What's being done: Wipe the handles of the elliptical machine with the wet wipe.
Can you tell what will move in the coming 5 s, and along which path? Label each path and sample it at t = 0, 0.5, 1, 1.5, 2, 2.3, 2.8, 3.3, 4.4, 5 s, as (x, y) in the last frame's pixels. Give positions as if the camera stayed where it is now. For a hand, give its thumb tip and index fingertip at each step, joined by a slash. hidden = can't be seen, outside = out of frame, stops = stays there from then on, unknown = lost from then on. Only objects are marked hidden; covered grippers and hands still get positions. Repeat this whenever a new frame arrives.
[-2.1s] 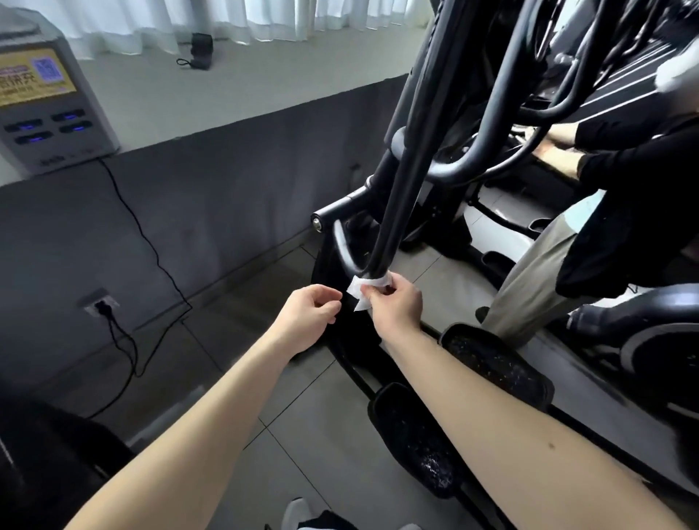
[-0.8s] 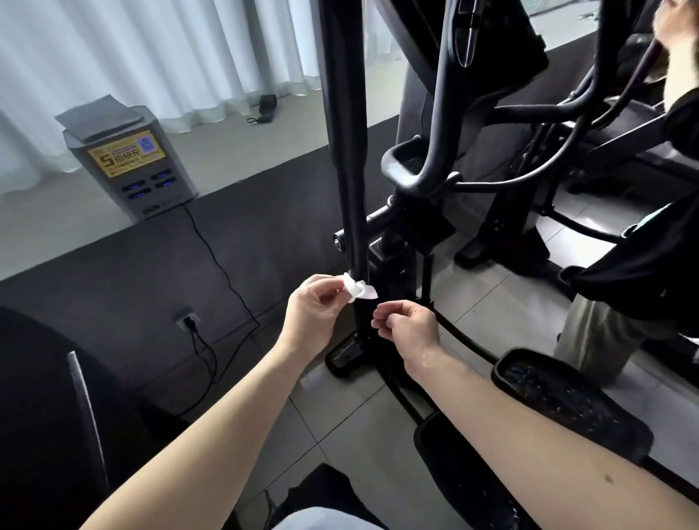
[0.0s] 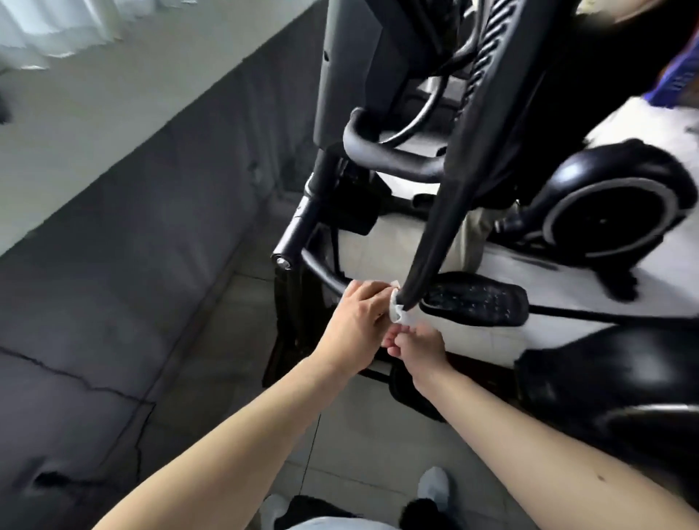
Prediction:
white wet wipe: (399, 308) (349, 298) (339, 295) (324, 268) (331, 275) (356, 310) (356, 311) (411, 289) (442, 398) (546, 398)
left hand: (394, 309)/(401, 293) (335, 317)/(349, 286) (323, 311)/(347, 279) (310, 299)/(333, 266) (328, 296)/(355, 267) (341, 303)/(376, 284) (338, 298)/(377, 287) (400, 288)/(421, 258) (418, 395)/(419, 398) (541, 400)/(540, 386)
right hand: (403, 343)/(388, 337) (400, 346)/(385, 334) (404, 355)/(390, 344) (355, 377)/(344, 361) (361, 370)/(348, 355) (371, 367)/(357, 354) (373, 363)/(361, 349) (373, 357)/(358, 343) (450, 402)/(452, 399) (559, 411)/(554, 398)

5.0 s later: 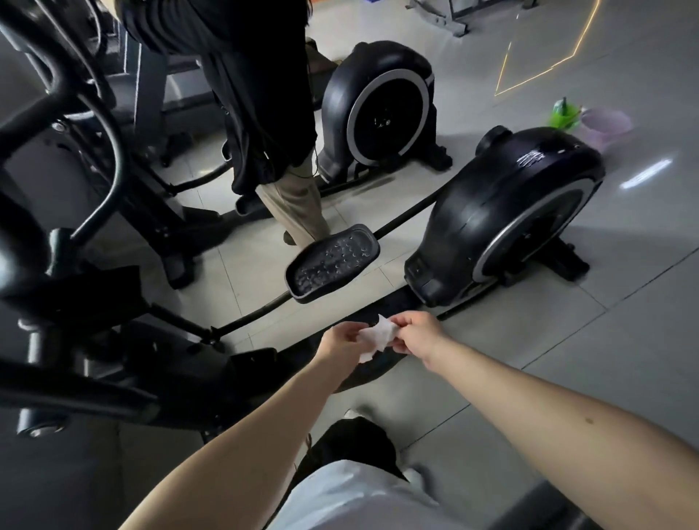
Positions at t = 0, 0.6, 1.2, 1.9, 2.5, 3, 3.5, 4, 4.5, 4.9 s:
white wet wipe: (378, 337) (341, 262) (291, 266) (248, 231) (213, 228) (135, 150) outside outside outside outside
left hand: (371, 345)/(367, 330) (339, 263)/(337, 261) (271, 262)/(276, 267) (214, 241)/(229, 240) (208, 228)/(213, 234) (144, 152)/(152, 144) outside outside outside outside
right hand: (395, 336)/(385, 329) (353, 246)/(351, 249) (294, 256)/(283, 256) (253, 226)/(251, 221) (215, 216)/(212, 220) (141, 156)/(138, 146) outside outside outside outside

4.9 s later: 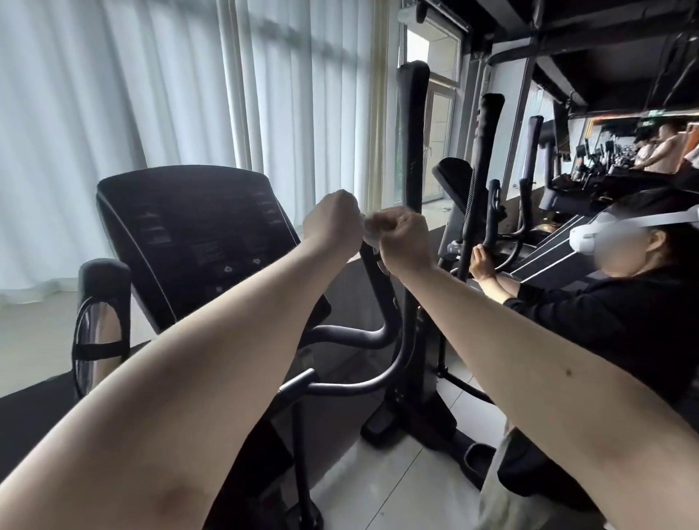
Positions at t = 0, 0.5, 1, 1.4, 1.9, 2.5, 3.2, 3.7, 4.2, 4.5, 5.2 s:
white wet wipe: (374, 227) (378, 242) (396, 300) (395, 300) (399, 326) (395, 302) (387, 295) (397, 372) (411, 391) (402, 360) (391, 342)
left hand: (337, 224)/(351, 224) (338, 227)/(348, 226) (340, 225)/(351, 231) (374, 237)/(360, 228) (362, 242)/(360, 231) (359, 244)/(358, 229) (363, 243)/(359, 227) (377, 292)/(359, 247) (408, 389)/(407, 393) (397, 374)/(407, 373) (355, 363)/(360, 347)
right hand: (370, 227)/(373, 243) (370, 232)/(375, 250) (389, 296)/(395, 300) (390, 302)/(396, 306) (395, 323)/(403, 329) (396, 295)/(399, 299) (388, 286)/(392, 290) (400, 362)/(406, 367) (410, 381)/(416, 387) (404, 357)/(413, 361) (396, 334)/(402, 330)

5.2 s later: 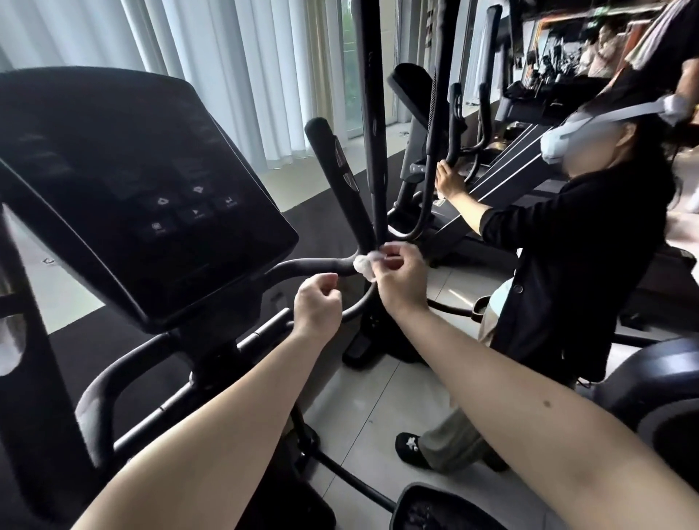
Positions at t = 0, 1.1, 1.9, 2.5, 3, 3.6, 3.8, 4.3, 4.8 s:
white wet wipe: (367, 264) (363, 260) (363, 286) (301, 258) (347, 253) (350, 251) (350, 247) (322, 258) (356, 269)
left hand: (332, 292)/(335, 275) (334, 287)/(339, 275) (363, 277)/(356, 279) (309, 250)/(318, 253) (344, 257)/(348, 256) (338, 252)/(346, 250) (348, 251)/(352, 247) (324, 263)/(325, 259) (353, 255)/(365, 273)
right hand: (371, 256)/(377, 250) (363, 261)/(364, 267) (382, 291)/(372, 282) (388, 334)/(377, 328) (369, 342)/(357, 338) (381, 356)/(368, 353) (378, 356)/(367, 352) (387, 366)/(374, 364) (396, 368)/(383, 365)

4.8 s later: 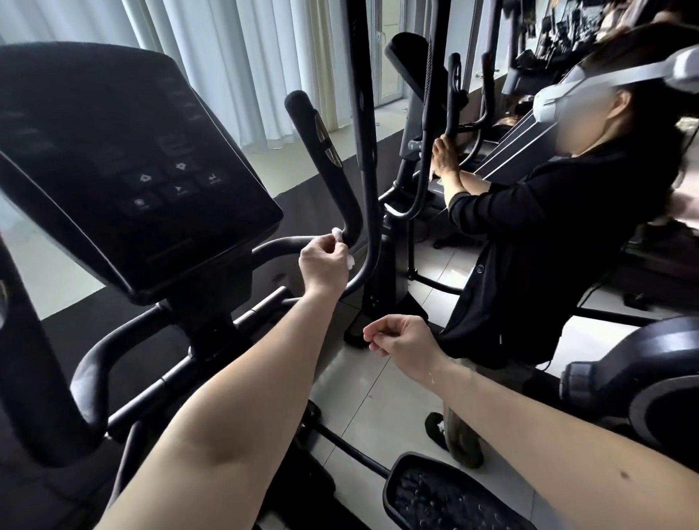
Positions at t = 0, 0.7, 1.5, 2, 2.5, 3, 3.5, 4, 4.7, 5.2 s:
white wet wipe: (342, 246) (375, 224) (370, 216) (407, 168) outside outside outside outside outside outside
left hand: (339, 232)/(351, 250) (339, 259)/(343, 249) (353, 220)/(352, 210) (406, 146)/(403, 145) outside outside outside outside outside outside
right hand: (381, 341)/(367, 338) (374, 214)/(373, 225) (368, 222)/(374, 217) (409, 160)/(419, 147) outside outside outside outside outside outside

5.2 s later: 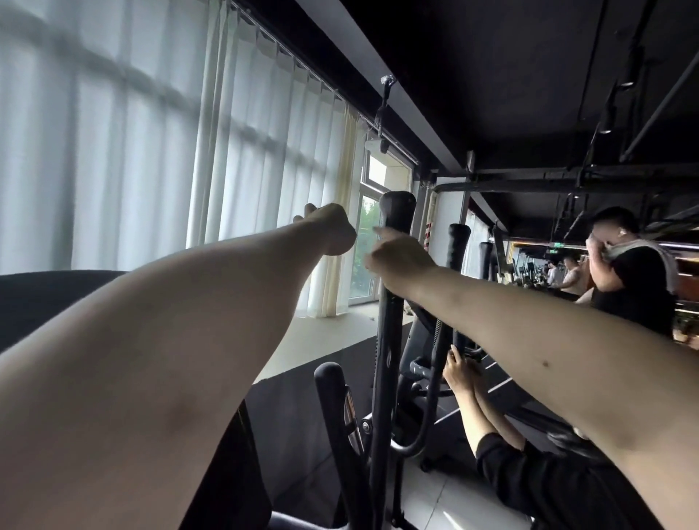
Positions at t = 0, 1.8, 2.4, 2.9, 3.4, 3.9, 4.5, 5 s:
white wet wipe: (378, 243) (391, 310) (406, 330) (393, 333) (389, 326) (404, 332) (402, 354) (368, 401)
right hand: (378, 264)/(360, 242) (387, 301)/(390, 321) (401, 327)/(397, 337) (404, 327)/(408, 338) (393, 335)/(389, 340) (410, 327)/(412, 329) (412, 357)/(410, 356) (389, 406)/(379, 416)

